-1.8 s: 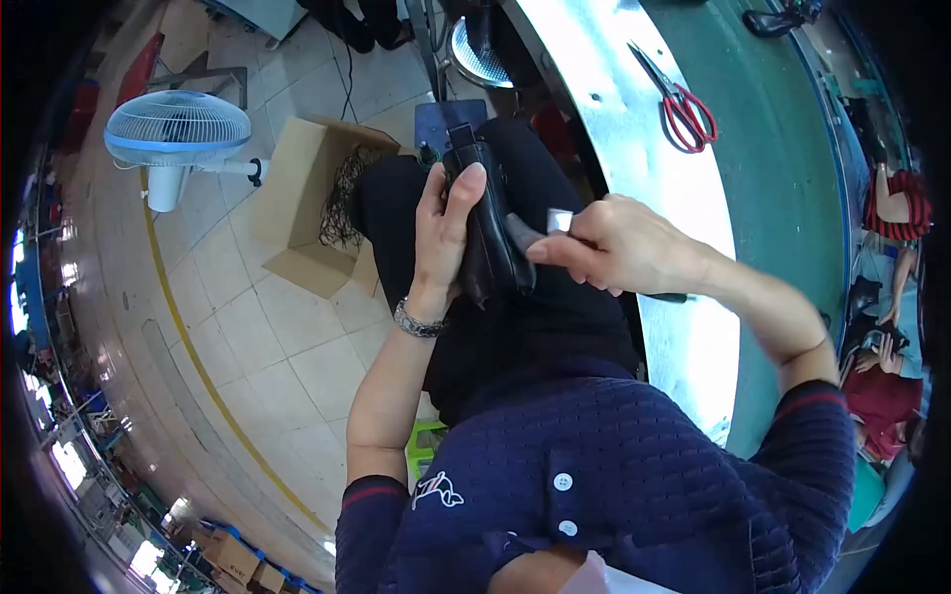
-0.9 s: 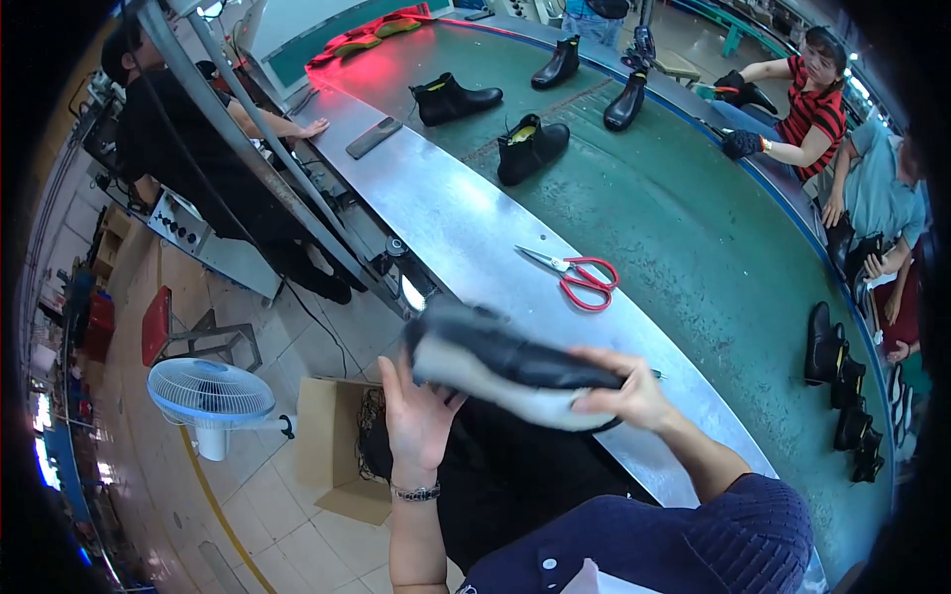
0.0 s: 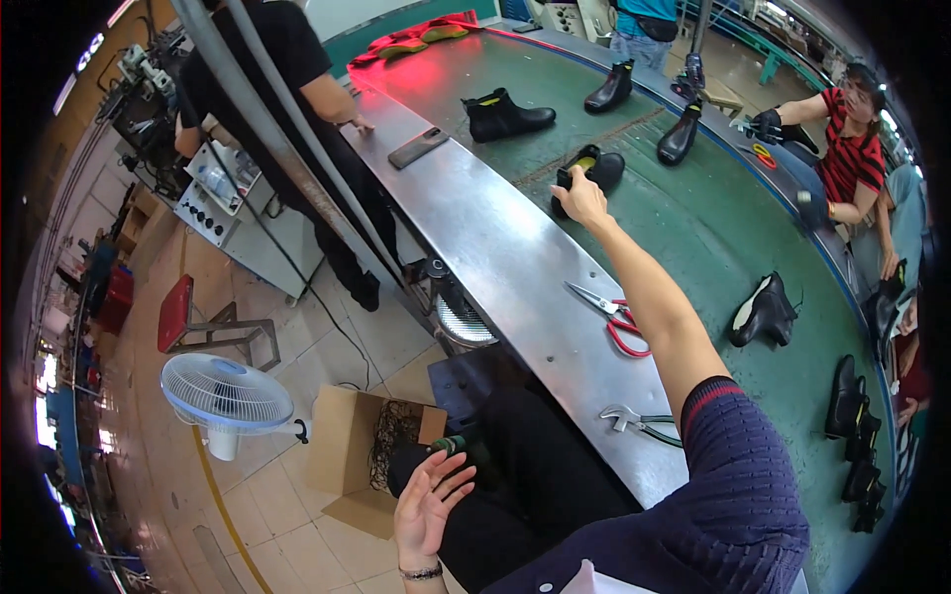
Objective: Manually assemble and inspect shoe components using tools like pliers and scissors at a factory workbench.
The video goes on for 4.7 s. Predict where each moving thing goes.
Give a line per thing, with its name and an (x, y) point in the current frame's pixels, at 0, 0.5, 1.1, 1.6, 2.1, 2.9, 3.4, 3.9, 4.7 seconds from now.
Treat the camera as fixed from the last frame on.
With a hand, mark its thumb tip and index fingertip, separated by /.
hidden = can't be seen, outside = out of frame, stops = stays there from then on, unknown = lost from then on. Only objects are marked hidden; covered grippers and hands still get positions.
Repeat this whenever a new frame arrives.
black leather ankle boot: (591, 178) (614, 286) (484, 519) (428, 510) (444, 505) (446, 497) (458, 501) (465, 497) (468, 488)
green-handled lasting pliers: (639, 423) (639, 423) (637, 419) (636, 415) (616, 447) (474, 452) (469, 447) (425, 440) (584, 390)
black zip tie: hidden hidden hidden hidden (427, 467) (448, 471) (448, 476) (448, 470) (434, 468)
left hand: (420, 474)/(442, 454) (487, 478)/(463, 422) (528, 543)/(464, 464) (423, 561)/(420, 537) (435, 471)/(453, 464) (418, 444)/(418, 423) (419, 442)/(418, 422) (418, 444)/(416, 422) (430, 481)/(400, 449)
right hand: (555, 189)/(571, 172) (637, 172)/(636, 177) (468, 446)/(474, 432) (632, 425)/(632, 394) (608, 455)/(600, 430) (469, 474)/(455, 432) (492, 464)/(459, 428) (460, 453)/(400, 410) (589, 416)/(585, 372)

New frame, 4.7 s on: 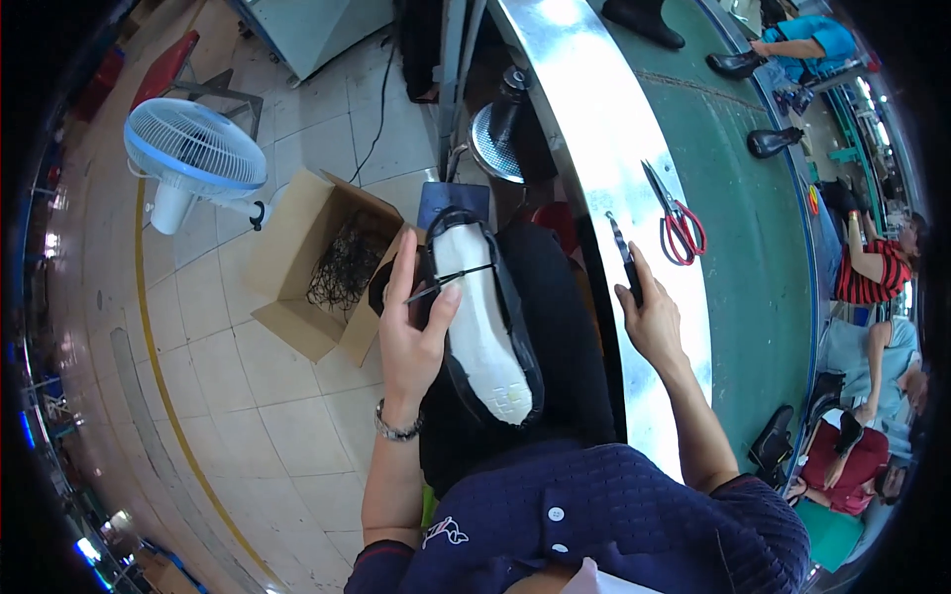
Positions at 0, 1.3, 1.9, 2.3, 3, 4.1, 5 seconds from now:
black leather ankle boot: (481, 316) (482, 312) (474, 316) (479, 320) (504, 200) (521, 222) (518, 220)
green-handled lasting pliers: (627, 260) (635, 287) (635, 287) (635, 287) (646, 281) (610, 208) (607, 169)
red-handled scissors: (673, 215) (529, 379) (654, 303) (663, 235) (662, 215) stops
left hand: (451, 289)/(416, 240) (438, 288)/(435, 275) (276, 294)/(255, 291) (486, 267)/(479, 239) (495, 152)/(498, 143) (554, 246)/(543, 180) (555, 230)/(540, 186)
right hand: (619, 289)/(634, 243) (549, 363)/(548, 415) (632, 289)/(637, 291) (670, 252)/(678, 234) (633, 283)/(629, 267) (620, 245)/(603, 199) (602, 188)/(595, 145)

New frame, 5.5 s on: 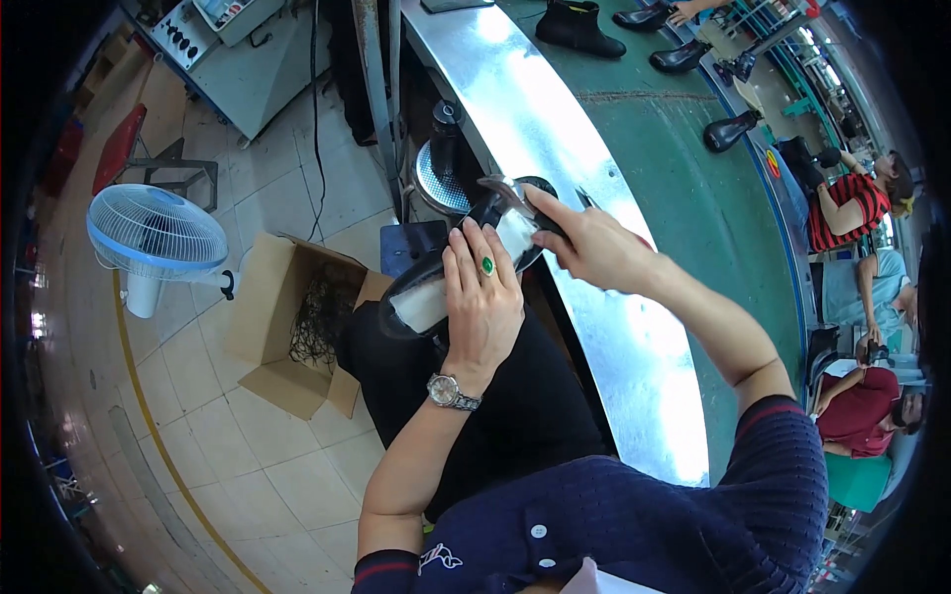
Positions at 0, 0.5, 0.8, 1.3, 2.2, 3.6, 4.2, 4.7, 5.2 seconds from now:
black leather ankle boot: (470, 261) (479, 257) (478, 258) (474, 259) (470, 264) (429, 363) (449, 362) stops
green-handled lasting pliers: (535, 212) (540, 271) (526, 282) (512, 248) (483, 260) (440, 403) (457, 411) (394, 322) (406, 362)
left hand: (509, 270)/(486, 230) (456, 255)/(449, 215) (475, 298)/(446, 234) (472, 294)/(455, 246) (456, 310)/(422, 250) (379, 406)/(381, 399) (391, 370)/(410, 330) (414, 364)/(398, 316) (426, 390)/(403, 327)
right hand: (538, 236)/(524, 186) (549, 291)/(515, 252) (542, 306)/(510, 258) (525, 275)/(494, 214) (512, 286)/(477, 223) (483, 419)/(435, 378) (495, 425)/(438, 391) (437, 333)/(370, 301) (443, 369)/(377, 338)

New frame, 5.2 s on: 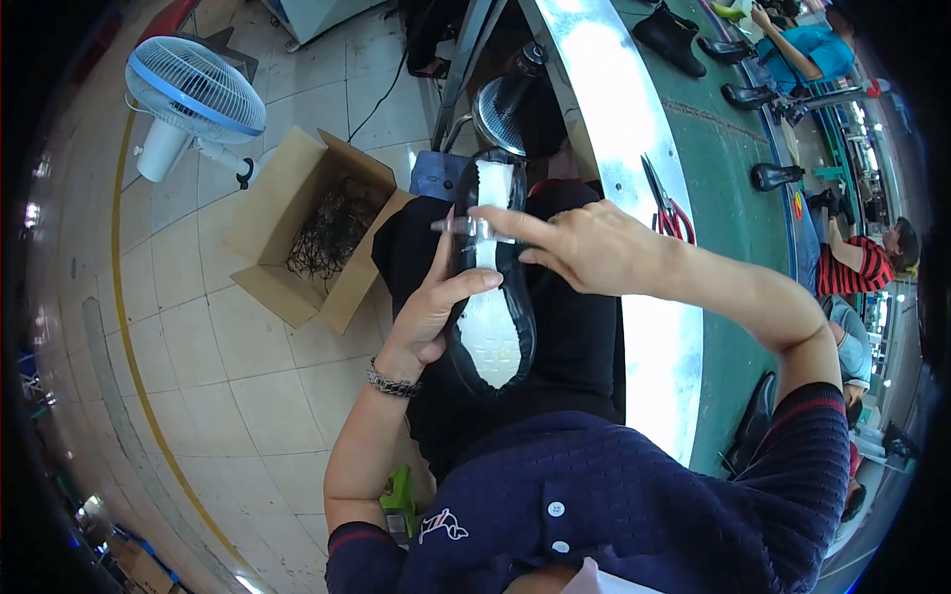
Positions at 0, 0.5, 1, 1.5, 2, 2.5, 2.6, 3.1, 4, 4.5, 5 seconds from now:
black leather ankle boot: (490, 272) (493, 267) (483, 267) (484, 267) (488, 269) (478, 263) (487, 268) (483, 263) (647, 192) (704, 239) (722, 253)
green-handled lasting pliers: (498, 233) (476, 275) (522, 341) (493, 297) (560, 339) (467, 399) (500, 352) (494, 385) (709, 296) (724, 317) (734, 322)
left hand: (494, 279)/(464, 222) (486, 319)/(474, 253) (434, 299)/(462, 273) (476, 313)/(476, 285) (427, 323)/(484, 301) (475, 350)/(450, 304) (494, 371)/(479, 327) (514, 380)/(504, 345) (636, 296)/(624, 153) (678, 299)/(709, 182) (693, 307)/(747, 210)
right hand: (524, 257)/(471, 202) (528, 297)/(478, 245) (571, 333)/(487, 336) (548, 300)/(468, 271) (578, 342)/(513, 338) (546, 373)/(453, 362) (539, 361)/(464, 339) (544, 377)/(478, 352) (724, 298)/(712, 296) (749, 306)/(720, 323) (756, 316)/(750, 350)

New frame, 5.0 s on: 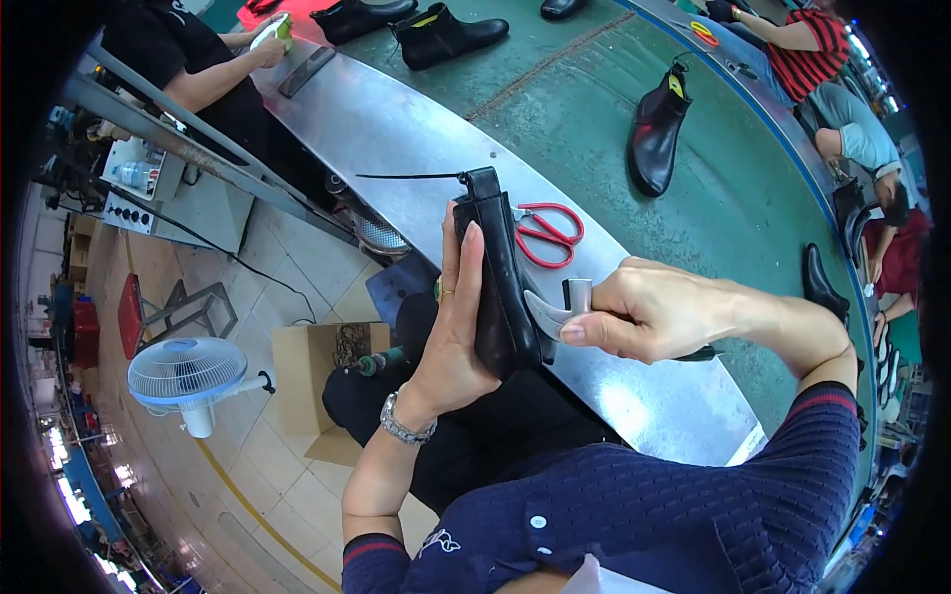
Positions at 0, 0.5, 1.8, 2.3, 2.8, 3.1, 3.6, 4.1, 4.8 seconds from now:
black leather ankle boot: (498, 279) (480, 257) (507, 275) (472, 278) (435, 260) (475, 224) (532, 232) (731, 248) (753, 284)
green-handled lasting pliers: (594, 319) (570, 317) (601, 330) stops
left hand: (527, 343)/(469, 221) (518, 317)/(427, 203) (534, 309)/(479, 254) (482, 314)/(432, 267) (342, 244)/(363, 233) (289, 190)/(358, 161) outside unknown
right hand: (564, 335)/(625, 347) (526, 324)/(579, 358) (504, 239)/(536, 247) (519, 175)/(511, 198) (542, 328)/(520, 222) (549, 318)/(550, 227) (580, 299)/(593, 234) (746, 267)/(753, 255) (439, 63)/(450, 46)

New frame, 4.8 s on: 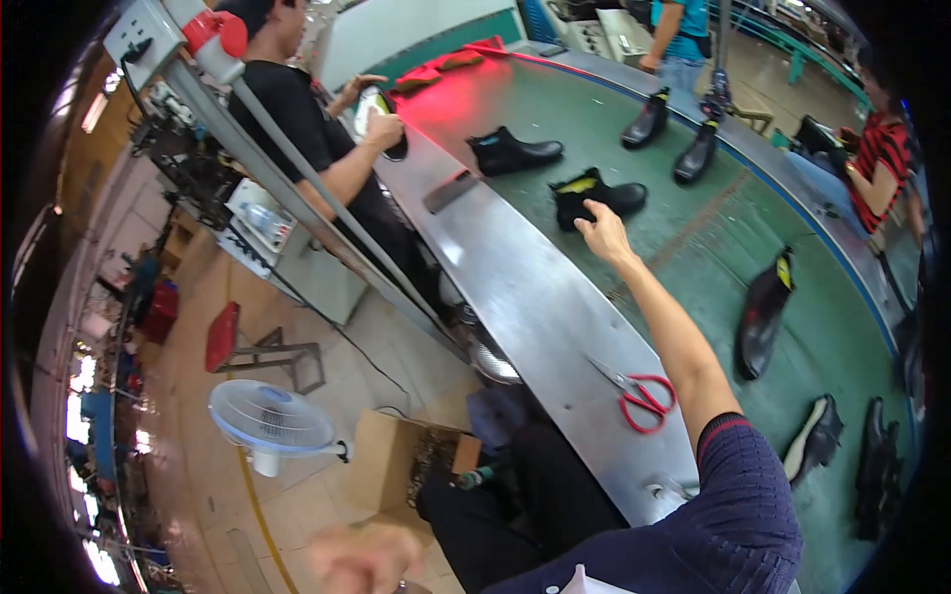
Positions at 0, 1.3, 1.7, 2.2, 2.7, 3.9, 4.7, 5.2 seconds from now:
black leather ankle boot: (597, 200) (506, 551) (513, 538) (499, 499) (583, 434) (586, 450) (593, 390) (585, 384)
left hand: (383, 536)/(411, 503) (534, 551)/(493, 479) (541, 565)/(497, 494) (541, 520)/(490, 444) (596, 463)/(567, 377) (591, 407)/(579, 382) (600, 422)/(576, 340) (595, 413)/(572, 334)
right hand: (584, 225)/(594, 207) (493, 466)/(496, 463) (518, 444)/(505, 432) (551, 525)/(529, 476) (609, 470)/(614, 413) (618, 431)/(620, 431) (615, 429)/(622, 366) (601, 417)/(608, 371)

